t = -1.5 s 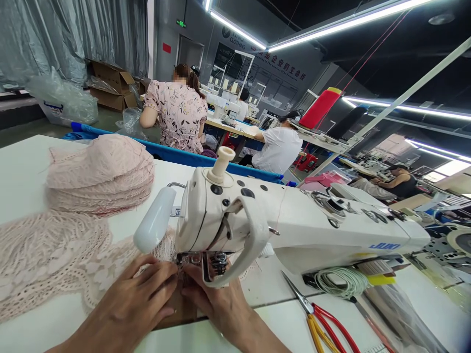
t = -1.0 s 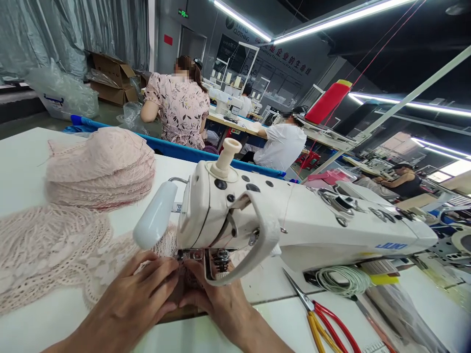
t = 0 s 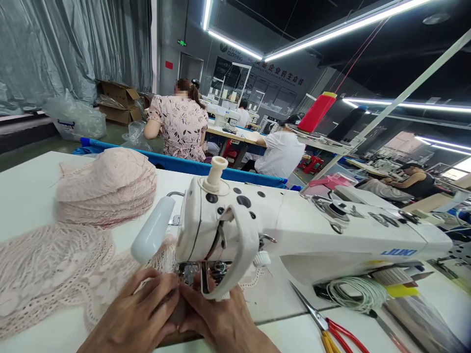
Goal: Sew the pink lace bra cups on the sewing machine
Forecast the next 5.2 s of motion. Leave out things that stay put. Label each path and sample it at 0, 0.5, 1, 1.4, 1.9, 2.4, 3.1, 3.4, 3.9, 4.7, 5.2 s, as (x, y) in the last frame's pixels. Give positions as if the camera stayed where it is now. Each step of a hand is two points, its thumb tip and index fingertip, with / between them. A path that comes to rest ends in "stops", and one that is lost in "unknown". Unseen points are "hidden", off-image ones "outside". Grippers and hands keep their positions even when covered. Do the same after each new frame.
pink lace bra cup with mesh lining: (132, 273) (134, 269) (134, 263) outside (177, 332) (188, 317) (189, 301) (190, 299) (189, 297) (185, 302) (185, 294)
left hand: (180, 315)/(183, 295) (179, 300)/(181, 290) (169, 276)/(176, 269) unknown
right hand: (173, 327)/(182, 283) (174, 323)/(184, 282) (213, 284)/(227, 283) outside/(195, 324) (200, 298)/(196, 297) (204, 295)/(191, 293) (179, 352)/(184, 337) (184, 348)/(184, 342) (180, 348)/(191, 351) outside/(187, 289) (167, 347)/(186, 276)

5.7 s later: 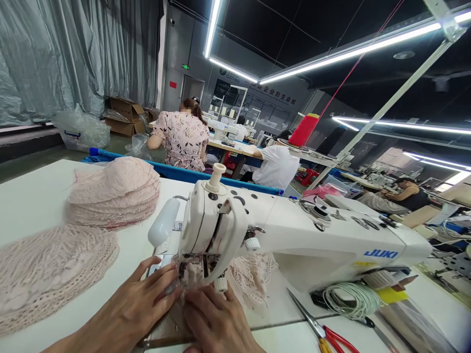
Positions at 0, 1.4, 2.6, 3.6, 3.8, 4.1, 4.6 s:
pink lace bra cup with mesh lining: (184, 292) outside (161, 328) (181, 308) (179, 298) (178, 295) (176, 293)
left hand: (176, 300)/(182, 288) outside/(121, 331) (167, 275)/(164, 286) (170, 293)/(174, 295) (163, 331)/(169, 348) (157, 331)/(173, 341) (151, 343)/(171, 347)
right hand: outside/(185, 311) (218, 284)/(223, 289) outside/(180, 318) outside/(188, 309) outside/(184, 331) (192, 330)/(186, 343) (189, 335)/(181, 343)

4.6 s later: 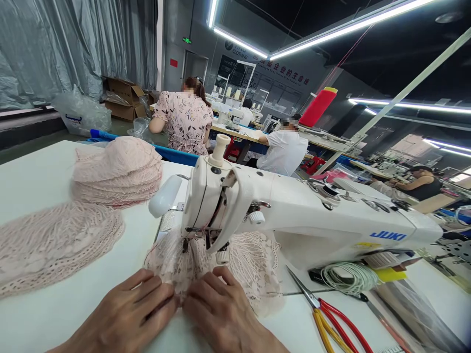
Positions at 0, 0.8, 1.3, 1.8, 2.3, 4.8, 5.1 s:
pink lace bra cup with mesh lining: (180, 265) (181, 262) (179, 238) (176, 241) (175, 243) outside outside
left hand: (159, 305)/(177, 309) (171, 303)/(184, 299) (181, 270)/(188, 266) (166, 270)/(178, 266) (153, 280)/(172, 272) unknown
right hand: (193, 300)/(186, 307) (173, 339)/(191, 304) (170, 317)/(189, 252) (176, 310)/(188, 271) (185, 295)/(195, 280) (190, 324)/(179, 333) (180, 345)/outside

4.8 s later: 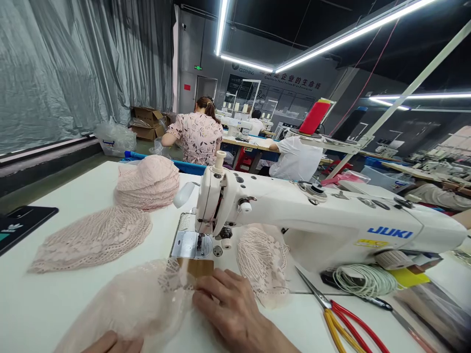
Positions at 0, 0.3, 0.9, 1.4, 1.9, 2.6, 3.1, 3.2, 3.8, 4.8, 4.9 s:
pink lace bra cup with mesh lining: (136, 306) (152, 316) (148, 301) (152, 299) (151, 300) (169, 277) (163, 265) (163, 268) (175, 265) (171, 238) (161, 232)
right hand: (203, 294)/(195, 303) (195, 308)/(190, 318) (201, 290)/(197, 297) (204, 287)/(200, 295) (203, 289)/(197, 293) (198, 282)/(201, 286) (195, 280)/(200, 278) (196, 280)/(200, 277) (207, 273)/(202, 277) (193, 273)/(199, 261) (194, 273)/(199, 268)

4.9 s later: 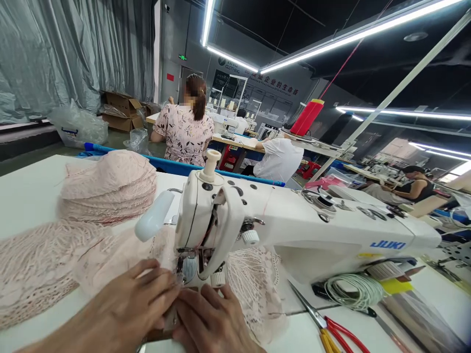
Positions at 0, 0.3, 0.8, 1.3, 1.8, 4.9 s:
pink lace bra cup with mesh lining: (125, 257) (126, 259) (124, 258) (125, 252) (132, 250) hidden
left hand: (168, 297)/(180, 293) (170, 296)/(174, 305) (168, 291)/(175, 295) (167, 276)/(176, 273) (172, 278)/(184, 269) unknown

